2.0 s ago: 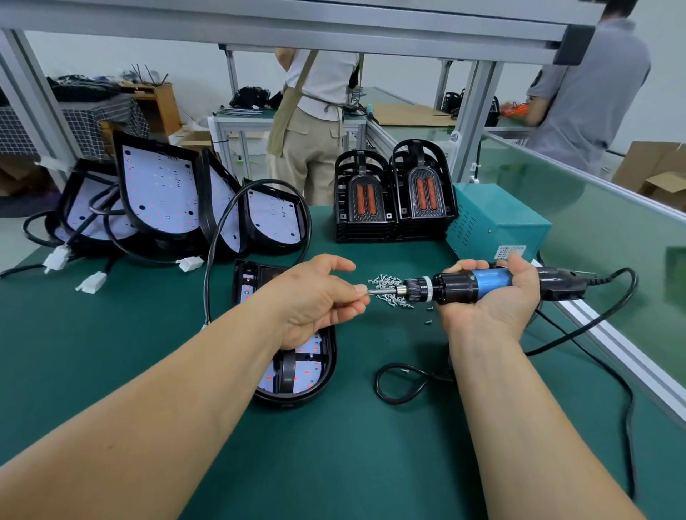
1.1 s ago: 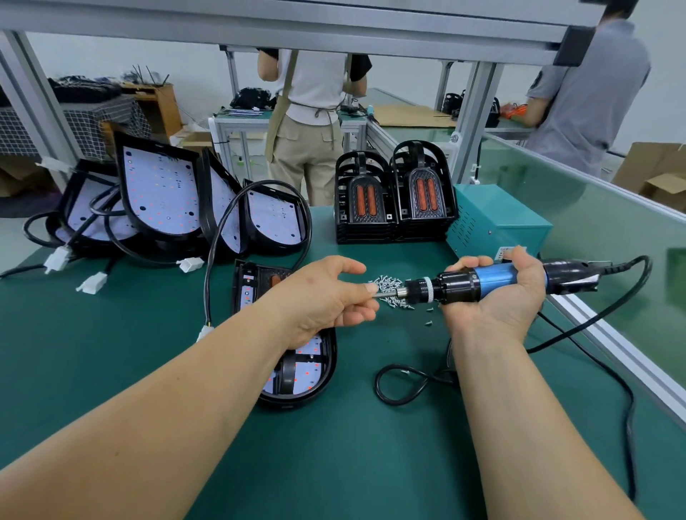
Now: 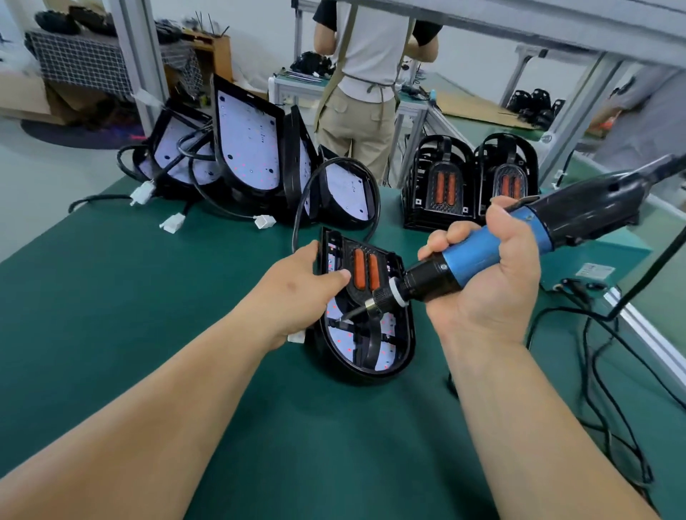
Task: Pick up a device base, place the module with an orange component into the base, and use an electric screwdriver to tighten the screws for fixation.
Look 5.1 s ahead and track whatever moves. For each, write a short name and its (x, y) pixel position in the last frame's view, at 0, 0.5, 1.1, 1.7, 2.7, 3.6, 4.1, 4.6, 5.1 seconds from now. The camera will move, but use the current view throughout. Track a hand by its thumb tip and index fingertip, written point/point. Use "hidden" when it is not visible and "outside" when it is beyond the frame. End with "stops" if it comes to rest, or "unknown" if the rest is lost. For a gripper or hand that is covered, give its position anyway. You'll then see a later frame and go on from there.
blue and black electric screwdriver: (495, 242) (478, 224) (481, 244) (477, 238) (485, 248) (527, 334) (519, 332) (507, 334) (541, 333)
black device with orange-striped module fitted: (362, 306) (362, 309) (361, 311) (362, 311) (363, 308) (363, 304) (361, 305) (362, 301) (301, 288)
left hand: (349, 271)/(340, 245) (347, 270)/(335, 247) (347, 270)/(349, 264) (349, 269)/(347, 267) (345, 269)/(327, 248) (342, 270)/(267, 229) (344, 272)/(331, 276) (340, 270)/(352, 263) (305, 252)/(358, 211)
right hand: (479, 213)/(486, 208) (427, 196)/(449, 179) (432, 204)/(452, 198) (428, 199)/(450, 207) (455, 204)/(471, 203) (522, 298)/(523, 309) (504, 322)/(511, 307) (518, 299)/(586, 290) (403, 131)/(394, 148)

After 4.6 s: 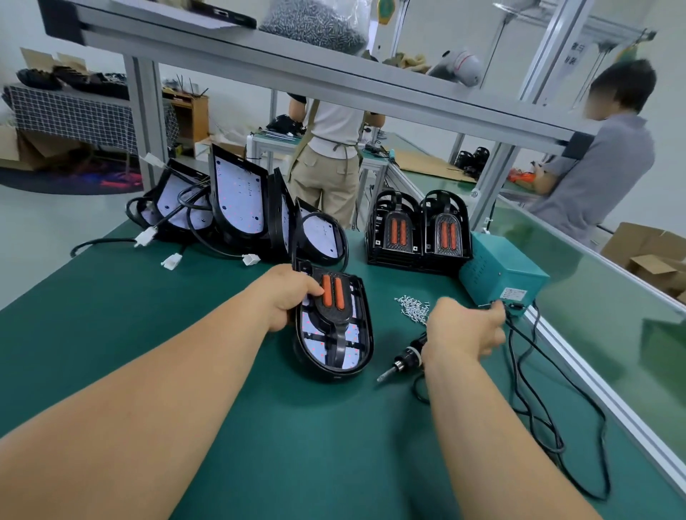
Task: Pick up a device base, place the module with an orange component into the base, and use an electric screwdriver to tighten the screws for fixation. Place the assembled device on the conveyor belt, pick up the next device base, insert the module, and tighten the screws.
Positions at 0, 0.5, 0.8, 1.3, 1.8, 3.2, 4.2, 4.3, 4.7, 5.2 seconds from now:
blue and black electric screwdriver: (442, 338) (462, 330) stops
black device with orange-striped module fitted: (333, 319) (289, 301) (298, 239) (351, 263) (493, 283) outside hidden hidden hidden hidden
black device base with white LED board: (282, 214) (282, 214) (282, 214) (282, 214) (282, 214) (282, 214) (282, 214) (282, 214) (283, 201) (283, 199)
left hand: (315, 296)/(325, 290) (292, 275)/(328, 248) (279, 217)/(290, 197) (324, 252)/(324, 243) (449, 284)/(473, 278) outside (422, 240)/(404, 226) (379, 228)/(361, 214) (295, 224)/(283, 214) (284, 222)/(294, 211)
right hand: (449, 312)/(497, 304) (359, 193)/(354, 203) (373, 238)/(358, 236) (391, 257)/(368, 257) (538, 295)/(515, 282) outside (466, 261)/(476, 243) (420, 249)/(428, 234) (328, 245)/(322, 241) (314, 231)/(322, 235)

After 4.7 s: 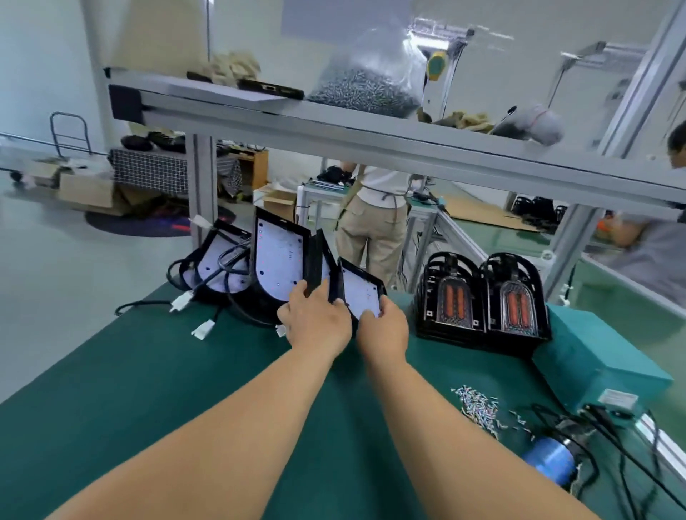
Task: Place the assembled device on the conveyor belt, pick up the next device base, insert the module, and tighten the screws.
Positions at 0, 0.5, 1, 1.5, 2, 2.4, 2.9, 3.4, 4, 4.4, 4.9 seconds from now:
black device base with white LED board: (279, 257) (279, 257) (279, 257) (262, 287) (252, 215) (319, 301) (330, 374) (347, 406) (342, 415) (349, 413) (356, 413)
black device base with white LED board: (323, 268) (323, 267) (321, 270) (324, 274) (326, 297) (327, 299) (330, 305) stops
left hand: (335, 295)/(322, 281) (322, 293)/(333, 282) (310, 300)/(323, 280) (237, 272)/(238, 276) (229, 217)/(239, 213) (301, 304)/(300, 294) (241, 287)/(284, 303) (208, 284)/(218, 283) (287, 317)/(286, 343) (266, 308)/(293, 346) (314, 363)/(322, 361)
right hand: (371, 318)/(364, 313) (356, 301)/(364, 307) (347, 305)/(337, 296) (358, 312)/(348, 303) (368, 311)/(369, 296) (383, 266)/(357, 283) (356, 321)/(343, 332) (359, 353)/(347, 364) (359, 352)/(393, 379) (441, 303)/(458, 299) (431, 301)/(469, 283)

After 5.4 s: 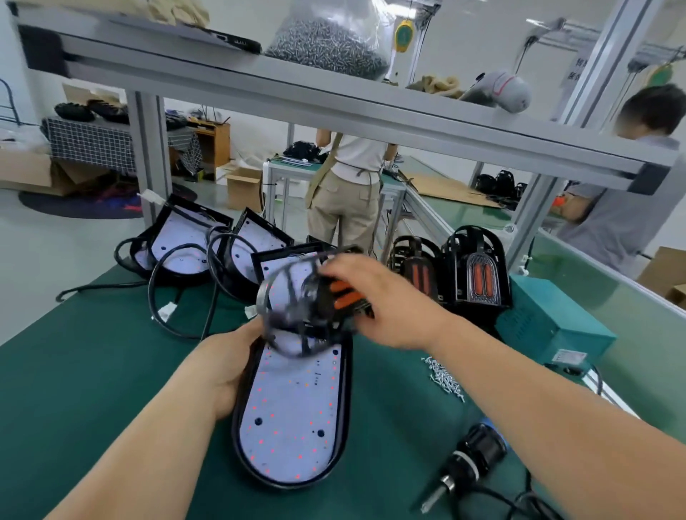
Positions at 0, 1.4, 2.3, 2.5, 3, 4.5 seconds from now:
black device base with white LED board: (293, 405) (302, 380) (292, 338) (296, 344) (320, 387) (316, 379)
black module with orange strips: (322, 302) (300, 351) (288, 315) (293, 318) (322, 356) (318, 351)
left hand: (274, 316)/(294, 333) (248, 296)/(280, 308) (304, 332)/(300, 312) (309, 328)/(303, 311) (326, 365)/(332, 351) (321, 371)/(324, 351)
right hand: (360, 317)/(323, 271) (345, 302)/(316, 339) (300, 358)/(292, 333) (304, 364)/(295, 335) (326, 314)/(321, 336) (312, 387)/(315, 369)

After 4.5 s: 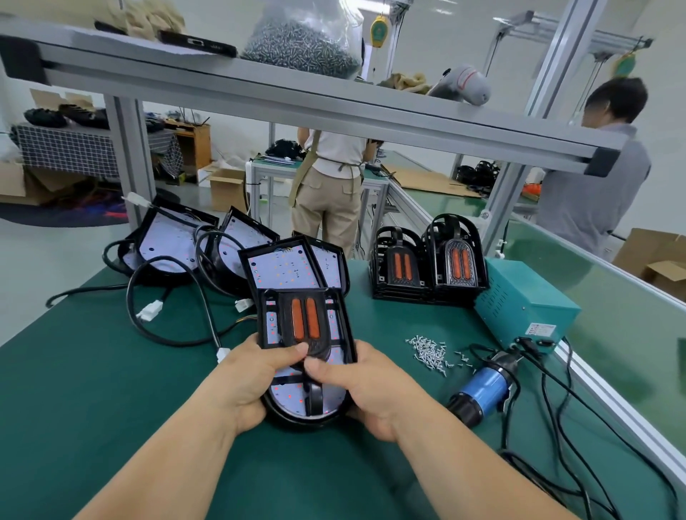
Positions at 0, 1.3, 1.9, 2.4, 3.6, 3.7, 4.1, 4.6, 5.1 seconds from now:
blue and black electric screwdriver: (486, 388) (514, 376) (575, 354) (543, 338) (519, 302) (502, 302) (502, 317) (546, 334) (558, 335)
black device base with white LED board: (305, 359) (327, 394) (339, 405) stops
black module with orange strips: (305, 332) (337, 379) (367, 377) (411, 373) stops
left hand: (310, 354)/(313, 336) (325, 361)/(322, 362) (431, 327)/(424, 312) (511, 373)/(483, 373) (473, 326)/(474, 333) (458, 323)/(459, 324) (466, 313)/(468, 307) (402, 323)/(407, 323) (398, 311)/(401, 301)
right hand: (303, 369)/(306, 354) (491, 368)/(558, 370) (612, 332)/(534, 334) (582, 318)/(491, 316) (529, 267)/(487, 261) (504, 261)/(488, 271) (506, 281)/(490, 288) (564, 300)/(549, 312) (586, 304)/(546, 314)

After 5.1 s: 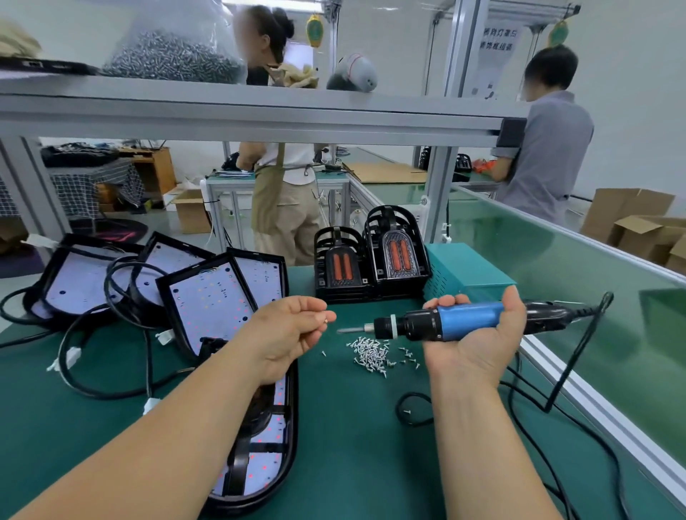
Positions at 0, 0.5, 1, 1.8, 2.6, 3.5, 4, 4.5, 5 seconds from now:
blue and black electric screwdriver: (472, 319) (464, 319) (461, 317) (467, 313) (393, 302) (341, 291) (330, 306) (336, 311) (339, 308)
black device base with white LED board: (259, 429) (259, 429) (259, 429) (259, 429) (241, 425) stops
black module with orange strips: (257, 410) (257, 410) (257, 410) hidden (245, 388) stops
small silver screw: (325, 319) (330, 328) (330, 332) (341, 334) (286, 358) (266, 364) (258, 366) hidden hidden
left hand: (324, 317)/(324, 307) (327, 326)/(322, 312) (328, 331)/(321, 318) (340, 335)/(337, 329) (256, 394)/(244, 370) (260, 389)/(237, 362) stops
right hand: (502, 281)/(469, 297) (500, 281)/(471, 299) (498, 277)/(470, 296) (507, 276)/(473, 287) (412, 259)/(398, 273) (347, 242)/(348, 256) (338, 261)/(336, 272) (347, 262)/(346, 278) (349, 260)/(349, 274)

